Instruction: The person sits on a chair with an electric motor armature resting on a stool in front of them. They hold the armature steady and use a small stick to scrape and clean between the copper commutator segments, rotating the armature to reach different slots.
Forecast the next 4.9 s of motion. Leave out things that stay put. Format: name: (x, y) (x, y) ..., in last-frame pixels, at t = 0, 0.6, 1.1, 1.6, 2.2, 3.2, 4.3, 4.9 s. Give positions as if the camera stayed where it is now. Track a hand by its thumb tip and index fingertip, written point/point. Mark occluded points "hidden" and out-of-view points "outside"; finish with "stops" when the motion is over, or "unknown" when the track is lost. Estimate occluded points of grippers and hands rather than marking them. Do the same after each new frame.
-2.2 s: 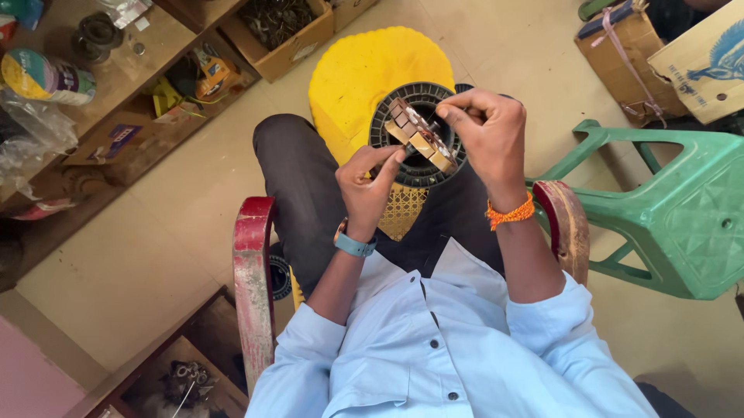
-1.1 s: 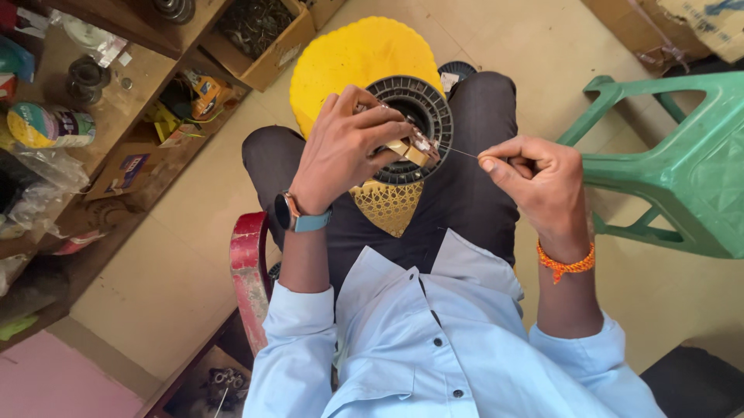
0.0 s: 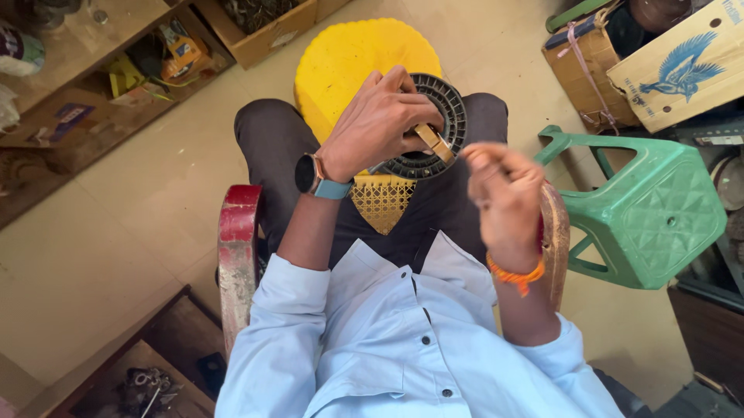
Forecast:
small flat tan stick: hidden hidden (402, 133) (416, 136) (406, 143) hidden hidden (409, 207)
left hand: (427, 152)/(435, 125) (425, 156)/(438, 125) (381, 147)/(383, 113) (411, 149)/(400, 132) (396, 152)/(386, 142) (403, 218)/(389, 205) (331, 184)/(335, 191) (391, 201)/(392, 199)
right hand: (473, 157)/(463, 155) (399, 217)/(398, 209) (394, 202)/(389, 196) (419, 216)/(417, 207) (421, 208)/(422, 201) (433, 185)/(433, 182) (419, 226)/(422, 198) (420, 218)/(420, 204)

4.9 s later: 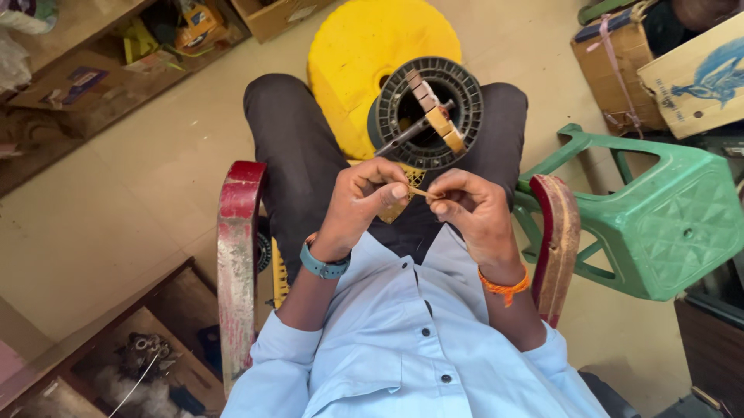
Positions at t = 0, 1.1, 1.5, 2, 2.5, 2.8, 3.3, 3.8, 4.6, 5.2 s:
small flat tan stick: (420, 193) (468, 91) (454, 90) (459, 100) (446, 106) (452, 109) (514, 97) (475, 84) (504, 164) (472, 176)
left hand: (402, 185)/(403, 184) (346, 132)/(365, 145) (385, 133)/(385, 141) (407, 115)/(404, 121) (422, 108)/(415, 110) (432, 123)/(421, 99) (426, 129)/(432, 108) (431, 137)/(436, 122) (470, 178)/(468, 158) (461, 182)/(466, 166)
right hand: (430, 205)/(431, 191) (472, 76)/(484, 74) (460, 76)/(466, 70) (468, 91)/(471, 90) (455, 124)/(453, 106) (447, 135)/(457, 108) (527, 88)/(538, 91) (482, 76)/(481, 70) (509, 163)/(533, 153) (485, 173)/(482, 169)

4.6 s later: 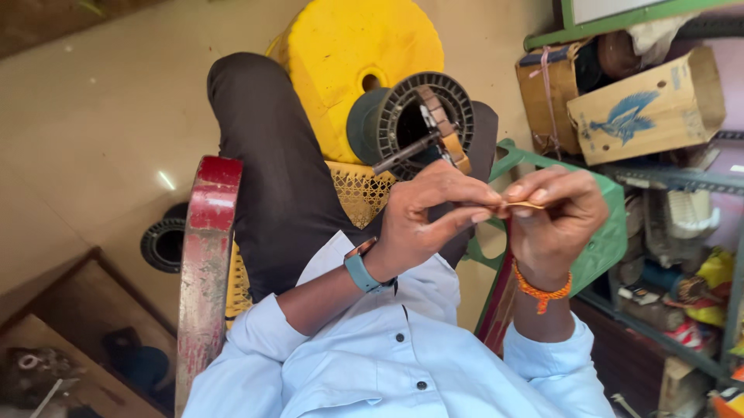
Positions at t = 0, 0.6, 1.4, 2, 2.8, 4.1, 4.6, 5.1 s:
small flat tan stick: (520, 206) (471, 203) (462, 222) (470, 236) (470, 239) (493, 246) (526, 189) (492, 144)
left hand: (485, 214)/(490, 197) (459, 206)/(465, 192) (455, 226)/(460, 211) (464, 240)/(467, 230) (466, 240)/(471, 232) (488, 253)/(492, 241) (445, 182)/(438, 140) (428, 164)/(428, 127)
right hand: (523, 205)/(542, 196) (483, 201)/(485, 199) (482, 231)/(485, 228) (496, 245)/(496, 237) (489, 246)/(489, 237) (499, 240)/(524, 234) (548, 192)/(557, 193) (524, 141)/(528, 145)

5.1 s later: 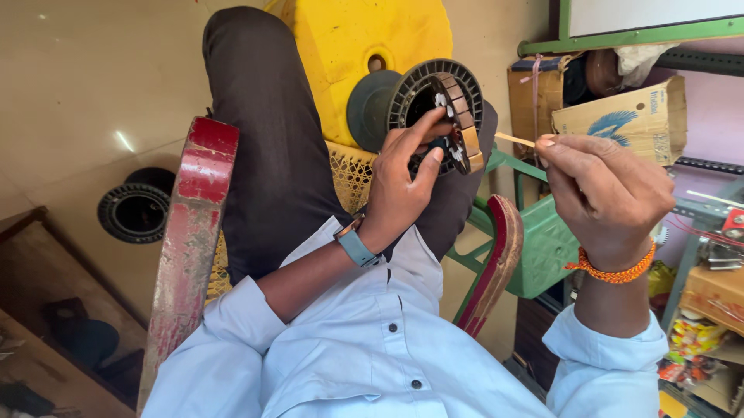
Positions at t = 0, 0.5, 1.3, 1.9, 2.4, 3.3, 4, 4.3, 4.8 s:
small flat tan stick: (515, 140) (488, 134) (470, 127) (470, 129) (464, 128) (468, 123) (471, 122) (478, 117) (476, 110)
left hand: (437, 155)/(444, 116) (417, 157)/(448, 125) (420, 160)/(452, 135) (422, 155)/(450, 118) (428, 150)/(451, 119) (426, 148)/(449, 115) (369, 102)/(393, 84) (401, 116)/(415, 109) (432, 131)/(445, 118)
right hand: (547, 142)/(553, 145) (515, 142)/(522, 138) (512, 149)/(489, 127) (514, 154)/(496, 134) (500, 150)/(478, 129) (501, 142)/(486, 124) (492, 125)/(496, 119) (502, 114)/(502, 108) (487, 104)/(495, 97)

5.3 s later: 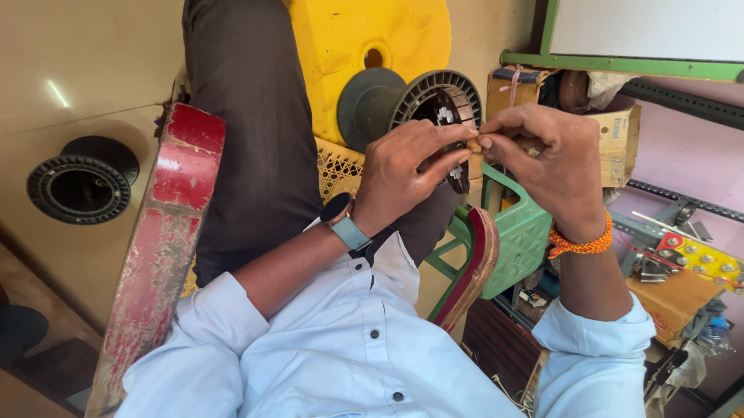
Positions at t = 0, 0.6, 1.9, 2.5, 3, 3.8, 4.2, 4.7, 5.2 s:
slotted metal motor armature with shaft: (458, 134) (459, 135) (454, 146) (455, 154) (449, 148) (475, 143) (470, 147) (464, 143) (481, 142)
small flat tan stick: (474, 144) (472, 140) (462, 146) (446, 137) (436, 134) (439, 130) (468, 130) (455, 141) (472, 145)
left hand: (468, 155)/(471, 126) (457, 139)/(460, 127) (427, 170)/(465, 141) (415, 140)/(414, 130) (426, 140)/(420, 106) (428, 136)/(421, 107) (443, 142)/(444, 112) (428, 129)/(426, 123) (454, 140)/(455, 128)
right hand: (484, 138)/(492, 125) (479, 144)/(482, 126) (465, 131)/(477, 149) (433, 240)/(424, 247) (514, 201)/(499, 203) (502, 154)/(491, 149) (477, 141)/(477, 118) (472, 142)/(482, 134) (474, 143)/(486, 137)

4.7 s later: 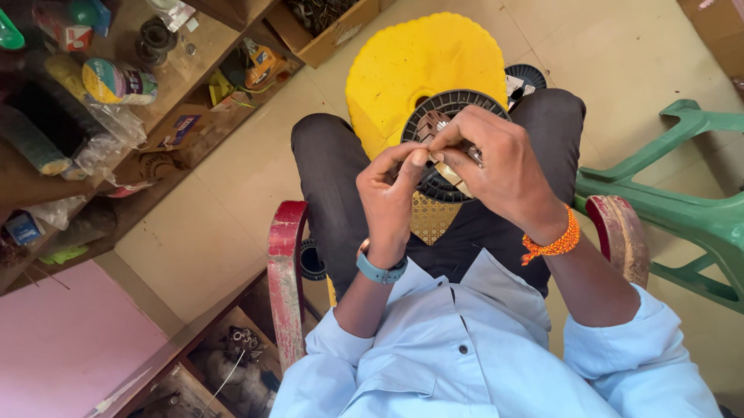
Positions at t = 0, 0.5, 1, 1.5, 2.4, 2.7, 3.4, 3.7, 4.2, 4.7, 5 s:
left hand: (420, 154)/(424, 148) (430, 156)/(428, 146) (425, 156)/(427, 145) (433, 162)/(427, 149) (430, 156)/(414, 124) (432, 148)/(419, 114) (435, 169)/(408, 143) (428, 174)/(423, 165) (435, 160)/(425, 157) (434, 164)/(429, 153) (436, 162)/(430, 154)
right hand: (440, 152)/(442, 143) (441, 152)/(445, 144) (448, 158)/(453, 136) (469, 154)/(445, 148) (458, 158)/(449, 149) (460, 150)/(448, 149) (456, 154)/(447, 145) (457, 155)/(449, 139) (453, 157)/(447, 146) (454, 155)/(448, 139) (452, 151)/(442, 138)

